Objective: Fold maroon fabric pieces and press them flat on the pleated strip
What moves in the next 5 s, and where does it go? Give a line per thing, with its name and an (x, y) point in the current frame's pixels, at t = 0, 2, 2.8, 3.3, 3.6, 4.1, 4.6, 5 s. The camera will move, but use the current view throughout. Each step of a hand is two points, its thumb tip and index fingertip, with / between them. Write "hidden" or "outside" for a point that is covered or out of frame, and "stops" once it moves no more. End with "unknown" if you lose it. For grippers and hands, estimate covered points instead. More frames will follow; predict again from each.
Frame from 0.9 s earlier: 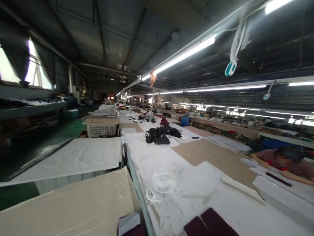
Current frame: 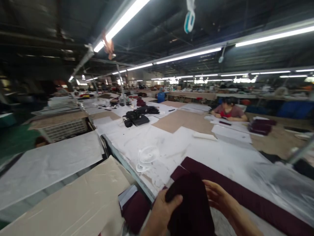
stack of maroon fabric pieces: (190, 206) (208, 229) (199, 225) (200, 227) (198, 230) outside (200, 235) (199, 230)
left hand: (183, 197)/(185, 193) (195, 211)/(196, 198) unknown
right hand: (215, 194)/(200, 188) (220, 216)/(212, 211) (211, 215)/(208, 208) (211, 212)/(221, 191) (218, 224)/(216, 203) (226, 235)/(219, 219) (213, 231)/(200, 217) (210, 229)/(197, 216)

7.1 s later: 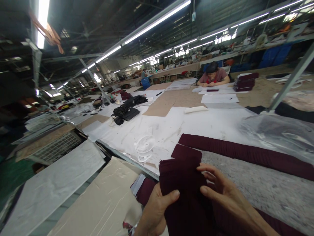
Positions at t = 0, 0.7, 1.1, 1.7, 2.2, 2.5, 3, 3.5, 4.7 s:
left hand: (182, 193)/(182, 176) (184, 197)/(185, 180) (185, 199)/(186, 181) (180, 188)/(180, 176) (173, 184)/(175, 170) (175, 183)/(177, 171) (162, 172)/(174, 167) (158, 171)/(171, 164) (179, 191)/(179, 175)
right hand: (199, 186)/(197, 173) (199, 189)/(198, 178) (200, 190)/(196, 177) (200, 189)/(196, 181) (195, 186)/(187, 181) (194, 187)/(185, 181) (190, 189)/(182, 182) (192, 189)/(184, 185) (195, 177)/(191, 173)

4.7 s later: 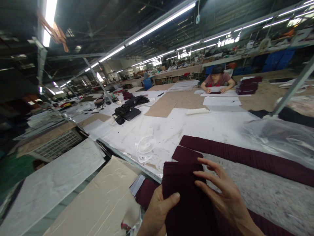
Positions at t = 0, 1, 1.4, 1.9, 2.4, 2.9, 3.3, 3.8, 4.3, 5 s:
stack of maroon fabric pieces: (187, 200) (184, 195) (182, 192) (182, 194) (183, 200) (184, 200) (186, 200) (183, 200) (183, 200) (182, 197)
left hand: (182, 194)/(181, 178) (176, 183)/(174, 170) (174, 184)/(171, 170) (175, 187)/(172, 172) (178, 197)/(179, 181) (180, 196)/(182, 182) (181, 198)/(183, 181) (178, 196)/(179, 181) (178, 193)/(179, 181) (176, 187)/(175, 175)

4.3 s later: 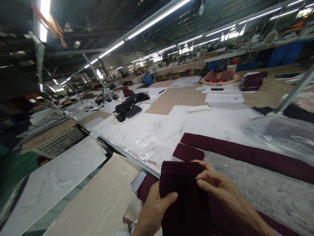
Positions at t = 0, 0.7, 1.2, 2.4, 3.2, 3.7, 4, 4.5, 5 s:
stack of maroon fabric pieces: (185, 199) (184, 196) (182, 192) (203, 192) (235, 181) (197, 158) stops
left hand: (180, 192)/(181, 179) (178, 186)/(177, 173) (176, 182)/(171, 165) unknown
right hand: (197, 179)/(198, 187) (198, 184)/(191, 175) (193, 187)/(186, 181) (213, 200)/(202, 192) (231, 170)/(229, 170) (194, 150)/(193, 152) (196, 152)/(198, 153) (196, 151)/(197, 150) (196, 151)/(197, 150)

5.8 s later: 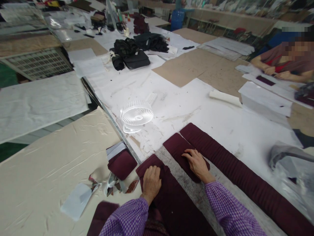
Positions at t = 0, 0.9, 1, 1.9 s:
right hand: (188, 157)/(183, 154) (191, 159)/(187, 154) (191, 158)/(190, 153) (194, 157)/(194, 148)

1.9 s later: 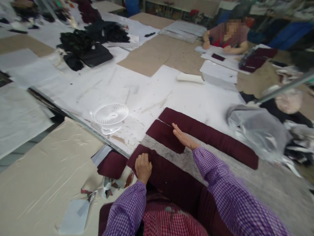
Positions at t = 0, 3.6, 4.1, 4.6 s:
stack of maroon fabric pieces: (171, 139) (180, 152) stops
stack of maroon fabric pieces: (105, 218) hidden hidden (191, 177)

